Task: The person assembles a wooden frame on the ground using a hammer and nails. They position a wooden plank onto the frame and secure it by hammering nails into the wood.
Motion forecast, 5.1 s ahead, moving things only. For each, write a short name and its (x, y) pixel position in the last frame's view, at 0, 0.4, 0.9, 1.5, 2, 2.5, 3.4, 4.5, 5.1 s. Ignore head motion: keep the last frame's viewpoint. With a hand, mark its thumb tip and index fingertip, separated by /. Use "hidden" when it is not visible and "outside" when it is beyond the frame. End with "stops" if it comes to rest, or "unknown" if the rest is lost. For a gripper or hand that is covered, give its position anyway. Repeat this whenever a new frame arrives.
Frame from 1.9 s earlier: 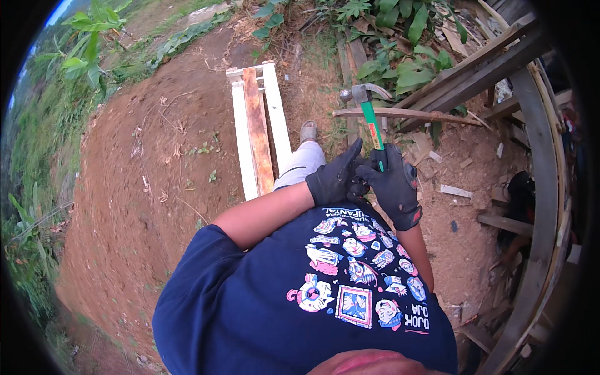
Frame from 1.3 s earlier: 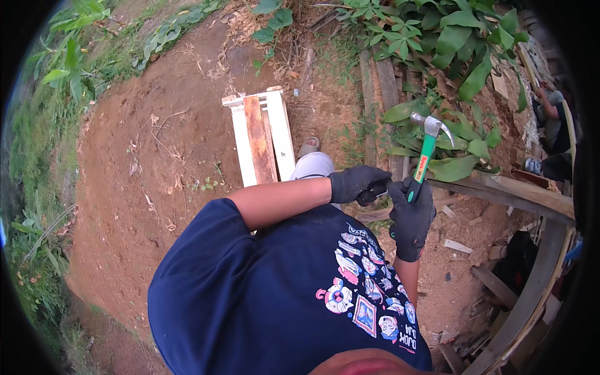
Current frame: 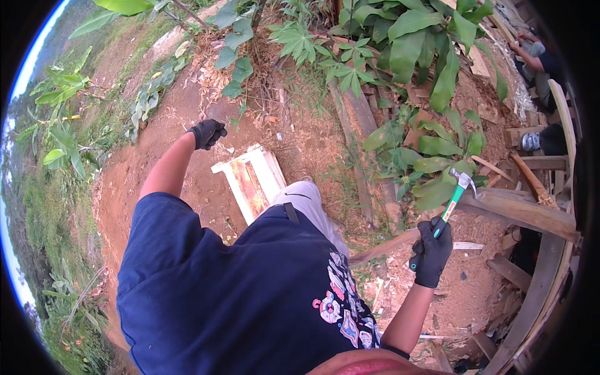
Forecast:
green-handled claw hammer: (452, 204) (420, 157) (327, 34) (193, 28) (170, 83) (183, 143) (202, 116) (238, 151) (247, 174)
pale wooden plank: (237, 194) (237, 194) (237, 194) (237, 194) (237, 194) (237, 194) (237, 194) (237, 194) (296, 223)
left hand: (225, 124)/(225, 133) (233, 125)/(231, 129) (283, 72)/(291, 69) (217, 37)/(223, 43) (208, 61)/(212, 64) (215, 107)/(220, 108) (219, 84)/(226, 85) (254, 130)/(257, 130) (257, 164)/(260, 165)
right hand: (425, 226)/(432, 224) (398, 188)/(406, 185) (317, 60)/(324, 54) (216, 35)/(214, 29) (194, 69)/(190, 68) (199, 118)/(193, 119) (214, 92)/(209, 96) (247, 134)/(243, 136) (253, 159)/(248, 161)

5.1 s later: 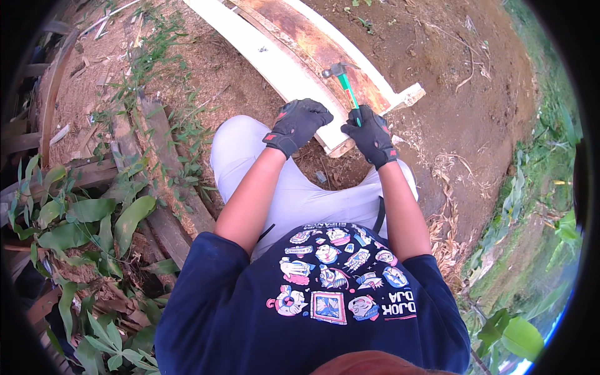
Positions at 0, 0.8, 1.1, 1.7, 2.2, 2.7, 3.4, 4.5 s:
green-handled claw hammer: (350, 94) (342, 94) (344, 94) (340, 85) (330, 85) (350, 80) (344, 90) (319, 105)
pale wooden plank: (264, 56) (266, 59) (269, 59) (269, 61) (271, 60) (276, 66) (274, 64) (269, 63)
left hand: (330, 118)/(324, 118) (339, 129)/(337, 130) (341, 128)/(340, 131) (335, 128)/(334, 131) (340, 128)/(334, 129) (336, 121)/(335, 113) (334, 123)/(338, 114) (319, 136)/(319, 127)
right hand: (345, 129)/(355, 122) (346, 128)/(353, 121) (349, 128)/(353, 121) (344, 121)/(352, 112) (340, 118)/(345, 107) (349, 117)/(357, 111) (340, 126)/(349, 118) (330, 130)/(335, 124)

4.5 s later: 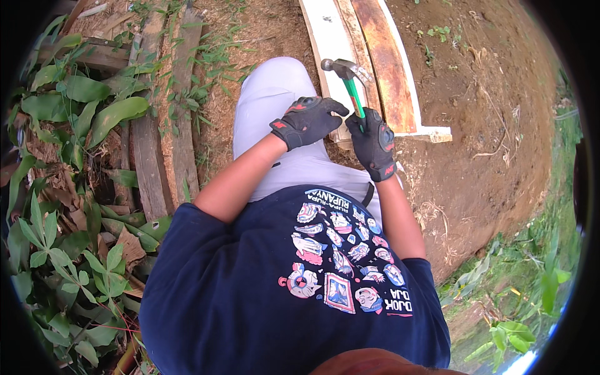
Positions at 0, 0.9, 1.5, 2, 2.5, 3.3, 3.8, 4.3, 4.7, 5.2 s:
green-handled claw hammer: (353, 94) (347, 96) (346, 94) (404, 127) (391, 145) (383, 145) (383, 124) (381, 121) (371, 133) (381, 120)
pale wooden plank: (329, 34) (329, 34) (329, 27) (336, 37) (338, 45) stops
small metal nail: hidden hidden hidden hidden hidden (331, 125) (343, 125) stops
left hand: (338, 121)/(342, 114) (343, 127)/(338, 121) (343, 129)/(341, 127) (346, 127)/(340, 127) (341, 124)/(333, 125) (345, 126)/(341, 125) (347, 131)/(345, 129) (347, 134)/(341, 131) stops
right hand: (351, 122)/(358, 119) (348, 121)/(354, 116) (350, 122)/(355, 119) (396, 158)/(401, 154) (381, 174)/(386, 173) (383, 173)/(387, 168) (395, 161)/(398, 141) (393, 161)/(395, 147) (391, 160)/(393, 145) (396, 159)/(397, 140)

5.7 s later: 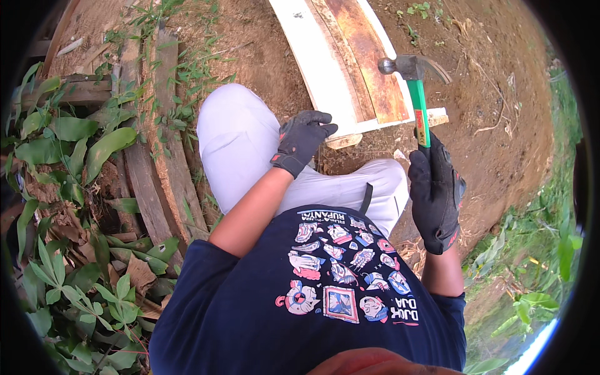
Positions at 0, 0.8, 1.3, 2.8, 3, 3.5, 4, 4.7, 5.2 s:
green-handled claw hammer: (420, 111) (393, 146) (390, 146) (360, 97) stops
left hand: (332, 124)/(325, 122) (360, 113)/(350, 105) (359, 114)/(347, 104) (327, 123)/(327, 137) (326, 123)/(329, 136) (325, 123)/(329, 136) (324, 123)/(328, 133) (323, 123)/(324, 132) (312, 123)/(316, 141)
right hand: (414, 156)/(417, 137) (393, 174)/(399, 162) (391, 172)/(396, 161) (352, 124)/(358, 130) stops

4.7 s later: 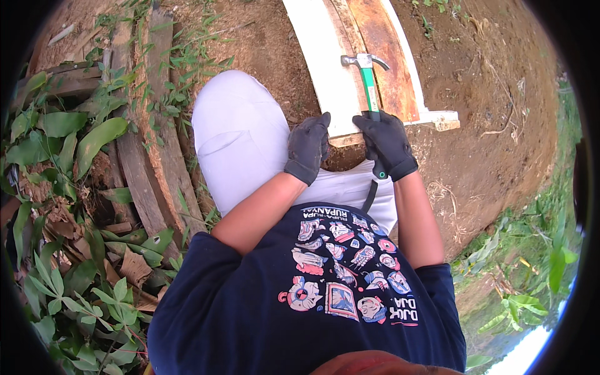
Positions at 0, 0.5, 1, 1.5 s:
left hand: (327, 117)/(327, 126) (315, 115)/(318, 134) (318, 74)/(321, 91) (332, 75)/(320, 79)
right hand: (356, 119)/(360, 123) (356, 120)/(361, 125) (356, 121)/(362, 131) (369, 123)/(371, 124)

